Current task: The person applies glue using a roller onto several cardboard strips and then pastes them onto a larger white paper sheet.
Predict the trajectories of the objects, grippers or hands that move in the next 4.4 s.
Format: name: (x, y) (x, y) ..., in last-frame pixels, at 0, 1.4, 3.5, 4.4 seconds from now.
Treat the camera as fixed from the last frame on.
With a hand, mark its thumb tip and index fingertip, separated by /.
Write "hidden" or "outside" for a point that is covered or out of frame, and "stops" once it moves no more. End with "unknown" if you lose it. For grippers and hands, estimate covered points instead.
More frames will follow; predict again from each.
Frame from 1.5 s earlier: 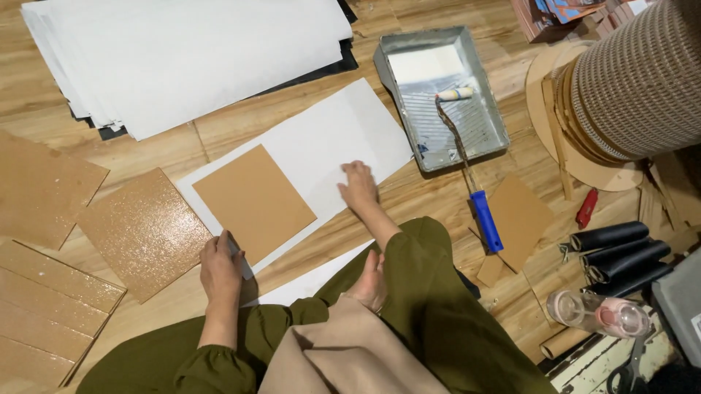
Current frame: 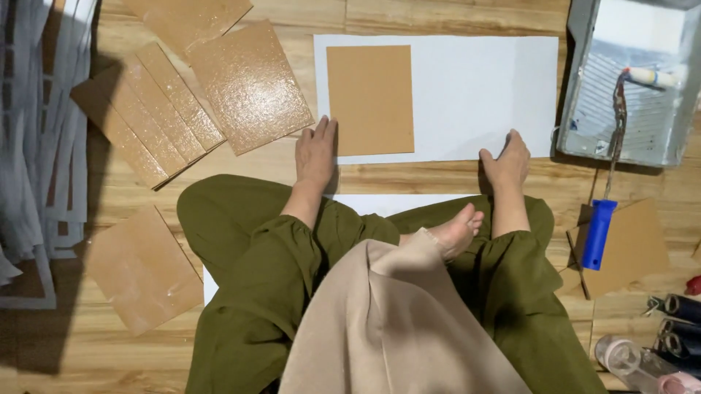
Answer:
white paper sheet: (436, 98) (410, 101) stops
wide brown cardboard panel: (370, 100) (332, 95) stops
left hand: (326, 145)/(334, 122) (309, 110)/(305, 119) unknown
right hand: (485, 152)/(513, 133) (623, 328)/(620, 331) (331, 188)/(326, 180) (338, 175)/(332, 171)

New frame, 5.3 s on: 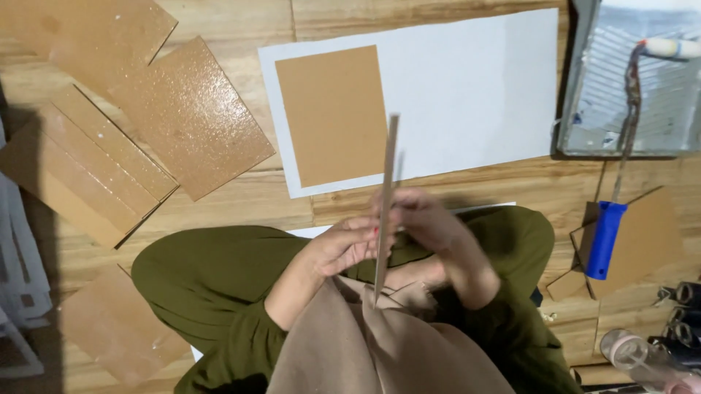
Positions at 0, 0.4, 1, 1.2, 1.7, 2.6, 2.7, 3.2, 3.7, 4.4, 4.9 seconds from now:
narrow cardboard strip: (387, 202) (433, 100) (416, 93) (415, 95) (410, 96) (396, 104) (396, 105) (399, 106) (400, 108) (399, 105) (388, 111)
left hand: (376, 232)/(386, 223) (372, 172)/(369, 153) (389, 171)/(379, 148) (387, 172)/(378, 148) (387, 173)/(377, 147) (390, 152)/(382, 122) (390, 151)/(383, 121) (390, 150)/(385, 119) (390, 150)/(385, 120) (385, 150)/(380, 117) (372, 154)/(371, 122)
right hand: (386, 213)/(384, 211) (441, 117)/(444, 117) (428, 111)/(431, 112) (427, 110)/(429, 112) (423, 114)/(424, 114) (409, 116)/(418, 124) (408, 115)/(416, 123) (413, 154)/(414, 125) (413, 155)/(410, 127) (405, 158)/(407, 128) (395, 170)/(396, 135)

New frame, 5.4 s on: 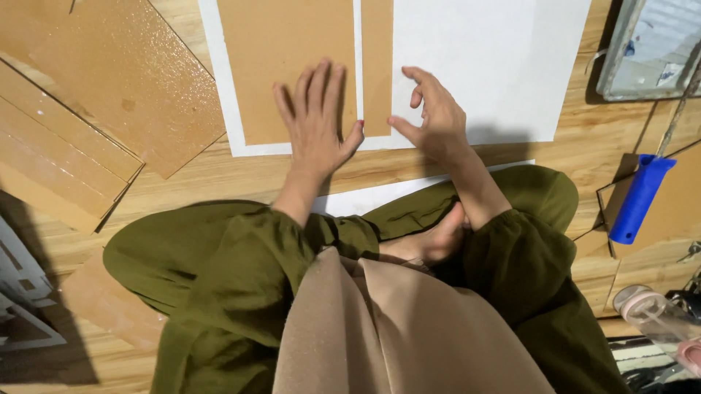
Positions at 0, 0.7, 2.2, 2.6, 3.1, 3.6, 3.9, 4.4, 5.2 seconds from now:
narrow cardboard strip: (377, 57) (377, 57) (377, 57) (388, 55) (389, 67) (388, 73) stops
left hand: (363, 119)/(340, 65) (368, 131)/(355, 83) (370, 131)/(355, 84) (373, 121)/(372, 81) (374, 124)/(371, 87) stops
right hand: (391, 119)/(405, 73) (407, 99)/(415, 64) (409, 99)/(419, 65) (405, 101)/(406, 68) (405, 104)/(403, 73) (402, 108)/(402, 78) (402, 108)/(403, 80) (401, 109)/(403, 82) (400, 110)/(404, 86)

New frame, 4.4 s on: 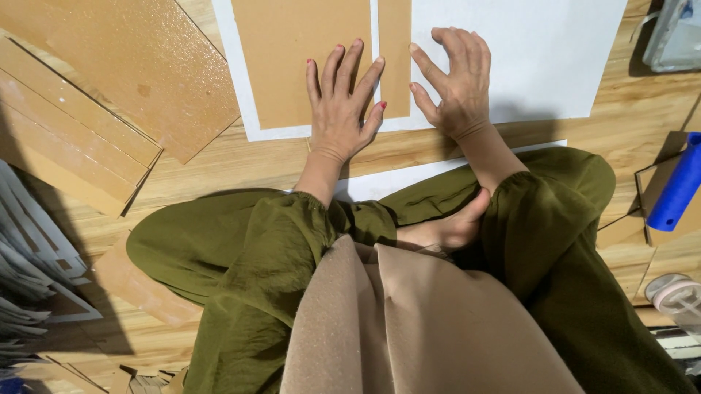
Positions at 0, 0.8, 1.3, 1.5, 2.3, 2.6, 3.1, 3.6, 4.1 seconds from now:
narrow cardboard strip: (394, 38) (394, 42) (401, 29) (401, 29) (416, 36) (414, 27) (406, 39) (401, 52) (402, 49)
left hand: (383, 101)/(380, 59) (382, 101)/(381, 60) (363, 92)/(368, 54) (392, 119)/(383, 64) (391, 118)/(389, 78) (385, 112)/(389, 82) (386, 111)/(387, 76) (387, 114)/(384, 76) (380, 100)/(377, 68)
right hand: (412, 79)/(414, 47) (411, 81)/(414, 52) (423, 83)/(430, 43) (430, 98)/(435, 54) (419, 116)/(421, 112) (417, 115)/(425, 68) (416, 112)/(417, 61) (414, 111)/(413, 61) (422, 94)/(420, 57)

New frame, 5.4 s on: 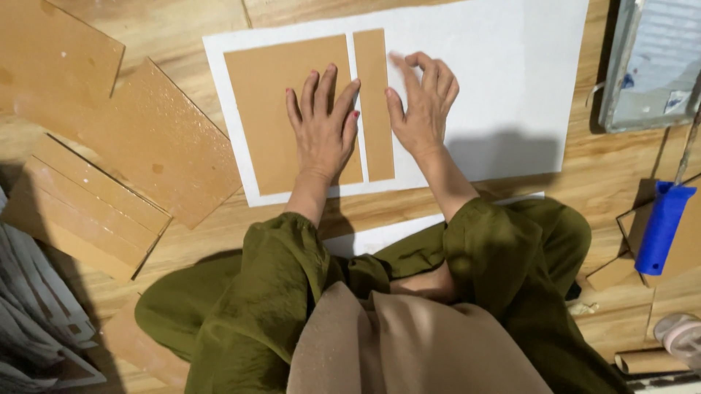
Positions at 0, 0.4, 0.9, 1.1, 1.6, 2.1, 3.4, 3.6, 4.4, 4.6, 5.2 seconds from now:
white paper sheet: (398, 101) (398, 101) (383, 134) (380, 137) (384, 115) (374, 105) (378, 82) stops
wide brown cardboard panel: (294, 114) (294, 114) (285, 143) (285, 143) (289, 127) (284, 111) (281, 89) stops
narrow cardboard strip: (375, 105) (375, 105) (368, 115) (367, 117) (367, 106) (361, 101) (360, 82) stops
narrow cardboard strip: (83, 213) (83, 213) (83, 213) (83, 213) (83, 213) (70, 204) (385, 170) (426, 157) (434, 113) (416, 84) (397, 73)
left hand: (354, 109)/(356, 81) (354, 166)/(341, 127) (317, 199)/(316, 207) (315, 206)/(315, 208) (140, 212)/(140, 216) (126, 234)/(86, 258) (349, 236)/(350, 226) (393, 225)/(396, 221) (410, 180)/(420, 178) (363, 150)/(368, 142) (386, 106)/(379, 66)
right hand: (390, 86)/(395, 53) (414, 144)/(423, 110) (455, 171)/(454, 177) (453, 183)/(460, 182) (439, 182)/(442, 177) (414, 175)/(416, 172) (396, 208)/(387, 192) (407, 187)/(402, 176) (425, 142)/(422, 147) (431, 110)/(431, 113) (413, 91)/(410, 96)

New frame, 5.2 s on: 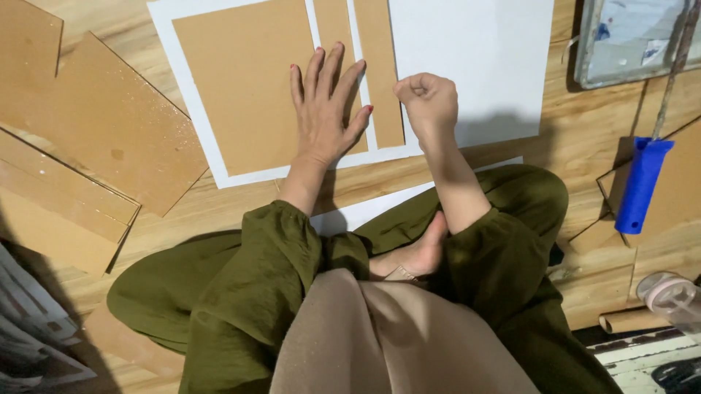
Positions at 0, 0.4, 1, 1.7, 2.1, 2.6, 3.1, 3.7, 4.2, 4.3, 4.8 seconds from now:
left hand: (370, 105)/(361, 61) (369, 104)/(366, 67) (368, 107)/(365, 73) (369, 108)/(364, 75) (370, 109)/(365, 76) (342, 109)/(340, 71) (365, 148)/(323, 107) (367, 147)/(328, 106) stops
right hand: (399, 86)/(396, 91) (395, 88)/(399, 94) (392, 90)/(397, 96) (392, 90)/(397, 95) (392, 91)/(397, 96) (404, 105)/(413, 95) (406, 127)/(415, 111) (403, 122)/(415, 115) stops

